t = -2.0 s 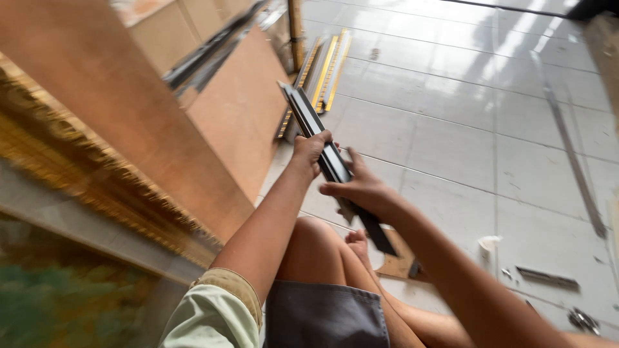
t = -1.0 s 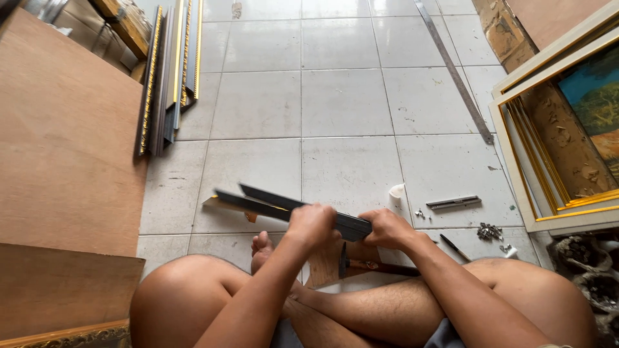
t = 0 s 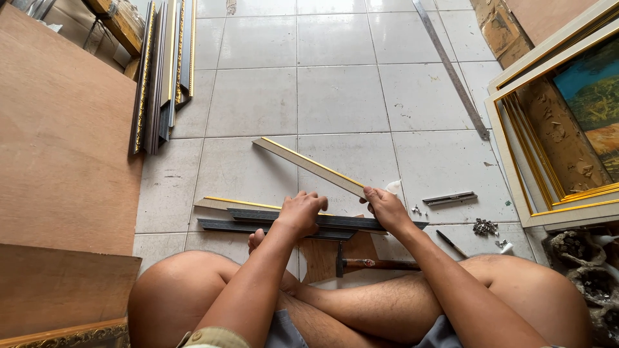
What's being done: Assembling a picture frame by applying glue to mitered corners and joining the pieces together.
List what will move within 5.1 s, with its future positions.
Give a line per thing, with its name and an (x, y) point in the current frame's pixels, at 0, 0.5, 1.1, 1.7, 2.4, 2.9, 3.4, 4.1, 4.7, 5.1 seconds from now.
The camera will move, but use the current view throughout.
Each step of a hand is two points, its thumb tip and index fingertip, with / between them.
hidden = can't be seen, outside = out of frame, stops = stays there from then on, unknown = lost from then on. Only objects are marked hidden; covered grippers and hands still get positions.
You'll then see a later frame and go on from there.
short beige frame strip with gold edge: (317, 169) (317, 170) (321, 173) (302, 180) (354, 148) (356, 132) (351, 138) stops
long beige frame strip with gold edge: (329, 221) (305, 226) (296, 172) (293, 177) (293, 177) (261, 170) (263, 164) stops
left hand: (315, 227)/(324, 210) (290, 220)/(298, 223) (277, 172)/(289, 166) (277, 177)/(290, 145) (340, 192)/(346, 167) (324, 195)/(324, 183) (333, 198)/(336, 188) stops
right hand: (367, 185)/(362, 204) (370, 183)/(365, 202) (372, 186)/(366, 201) (372, 178)/(363, 200) (357, 186)/(357, 187) (354, 182)/(360, 179) (351, 185)/(355, 185) (351, 176)/(354, 189) stops

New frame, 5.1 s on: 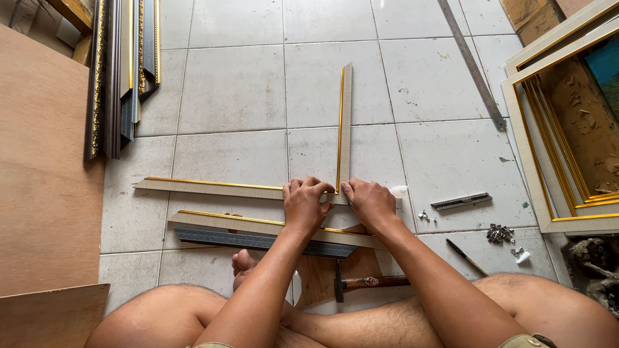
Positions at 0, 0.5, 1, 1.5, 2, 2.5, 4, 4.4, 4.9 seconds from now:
small white glue bottle: (399, 193) (399, 193) (399, 193) (399, 193) (370, 214) (368, 212) (389, 194) stops
left hand: (329, 204)/(333, 193) (329, 206)/(344, 181) (328, 206)/(349, 196) stops
right hand: (347, 181)/(353, 196) (349, 194)/(352, 201) (393, 198)/(384, 194) (395, 205)/(405, 182) (370, 223)/(369, 211) (368, 217)/(367, 208) (385, 202)/(384, 188) (397, 204)/(392, 175) (376, 219)/(356, 189)

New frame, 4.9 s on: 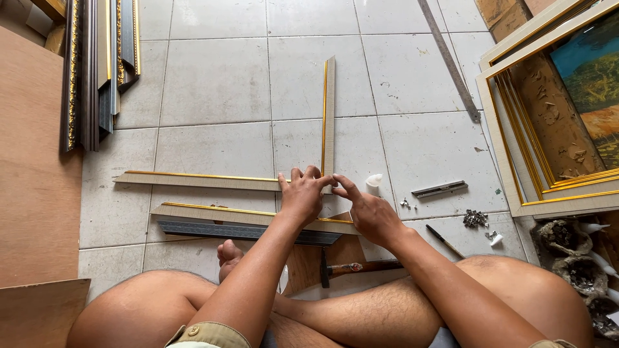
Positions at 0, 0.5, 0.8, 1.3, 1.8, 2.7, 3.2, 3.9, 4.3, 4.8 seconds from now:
short beige frame strip with gold edge: (329, 125) (329, 125) (330, 125) (330, 125) (327, 126) (329, 126) (340, 131) (346, 147) (394, 107) (480, 201)
long beige frame strip with gold edge: (223, 181) (224, 181) (224, 181) (224, 181) (222, 181) (223, 180) (230, 186) (233, 198) (235, 137) (289, 78)
left hand: (319, 195)/(332, 183) (319, 196)/(332, 184) (319, 196)/(332, 183) (319, 195)/(332, 186) (327, 194)/(331, 192) (313, 193)/(314, 181) (318, 190)/(321, 178) (295, 206)/(284, 217) (302, 183)/(282, 170) (318, 201)/(326, 150)
right hand: (359, 205)/(339, 176) (357, 200)/(335, 172) (361, 197)/(340, 172) (359, 197)/(333, 193) (357, 201)/(343, 203) (342, 205)/(339, 201) (348, 194)/(336, 198) (343, 183)/(332, 199) (334, 186)/(332, 181) (331, 199)/(331, 179)

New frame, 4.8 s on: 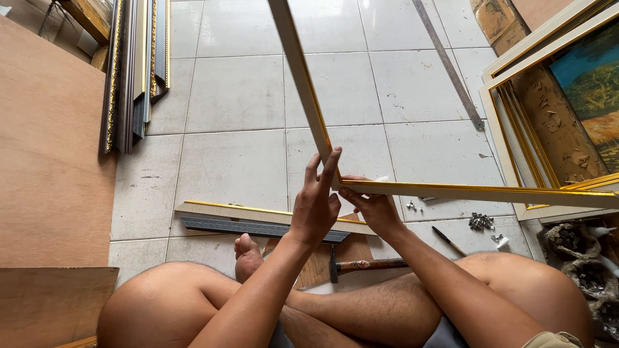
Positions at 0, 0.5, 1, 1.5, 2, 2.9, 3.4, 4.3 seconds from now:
short beige frame strip with gold edge: (479, 193) (479, 237) (479, 236) (409, 265) (385, 269) (379, 269) stops
long beige frame strip with gold edge: (304, 85) (281, 91) (276, 91) (267, 89) (292, 94) (309, 94) stops
small white glue bottle: (382, 180) (382, 180) (382, 180) (382, 180) (355, 187) (353, 195) stops
left hand: (329, 196)/(336, 147) (333, 199)/(334, 177) (335, 199)/(332, 178) (319, 197)/(317, 176) (320, 196)/(323, 180) (323, 198)/(329, 183) stops
right hand: (341, 195)/(341, 177) (338, 199)/(334, 183) (337, 200)/(331, 183) (381, 192)/(394, 164) (349, 195)/(349, 187) (343, 202)/(343, 195) stops

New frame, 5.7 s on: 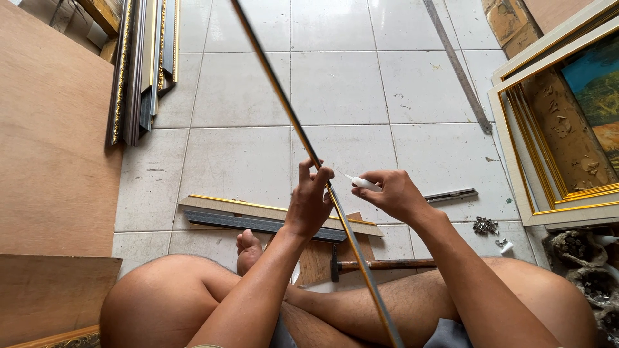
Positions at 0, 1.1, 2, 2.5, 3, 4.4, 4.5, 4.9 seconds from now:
short beige frame strip with gold edge: (364, 266) (328, 264) (328, 264) (328, 263) (329, 263) (330, 256) stops
long beige frame strip with gold edge: (278, 87) (203, 124) (204, 125) (204, 125) (204, 125) (207, 130) (211, 131) (218, 132)
small white glue bottle: (366, 184) (361, 185) (363, 181) (363, 182) (363, 182) (391, 177) stops
left hand: (328, 193)/(331, 179) (347, 194)/(328, 174) stops
right hand: (356, 192)/(355, 182) (347, 189)/(347, 185) (352, 185)/(353, 185) (353, 185)/(353, 186) (353, 184)/(353, 186) (403, 167)/(415, 153) (375, 166)/(379, 156) (346, 170)/(347, 181)

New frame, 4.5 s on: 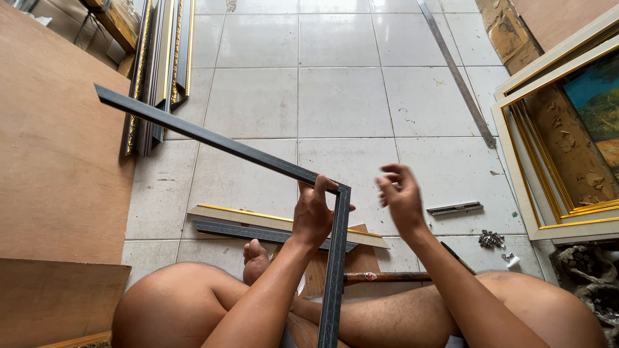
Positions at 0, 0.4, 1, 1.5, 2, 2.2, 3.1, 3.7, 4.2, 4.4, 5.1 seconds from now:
short beige frame strip with gold edge: (336, 269) (336, 268) (387, 239) (364, 149) (368, 153) (370, 152) (376, 145) stops
long beige frame strip with gold edge: (221, 142) (222, 141) (207, 120) (247, 154) (254, 161) (256, 160) (271, 148) stops
long beige frame strip with gold edge: (284, 223) (284, 223) (284, 223) (284, 223) (284, 223) (284, 223) (282, 221) (276, 200) stops
short frame strip with dark back: (274, 235) (274, 235) (274, 235) (274, 235) (274, 235) (274, 235) (274, 235) (274, 235) (274, 235) (271, 232) (302, 162)
left hand: (353, 206)/(334, 186) (354, 203)/(338, 188) (324, 201)/(313, 194) (342, 187)/(327, 180) (334, 198)/(312, 171) (321, 197)/(288, 174) (338, 243)/(339, 228) (315, 205)/(323, 200) (330, 203)/(329, 193) (323, 203)/(327, 191) (326, 186)/(319, 164)
right hand: (379, 177)/(383, 168) (350, 181)/(352, 192) (325, 209)/(320, 189) (348, 179)/(341, 188) (344, 196)/(339, 198) (347, 197)/(342, 199) (347, 206)/(346, 210) (345, 218)/(337, 197) (341, 214)/(340, 197) (324, 242)/(328, 226) (337, 212)/(347, 205)

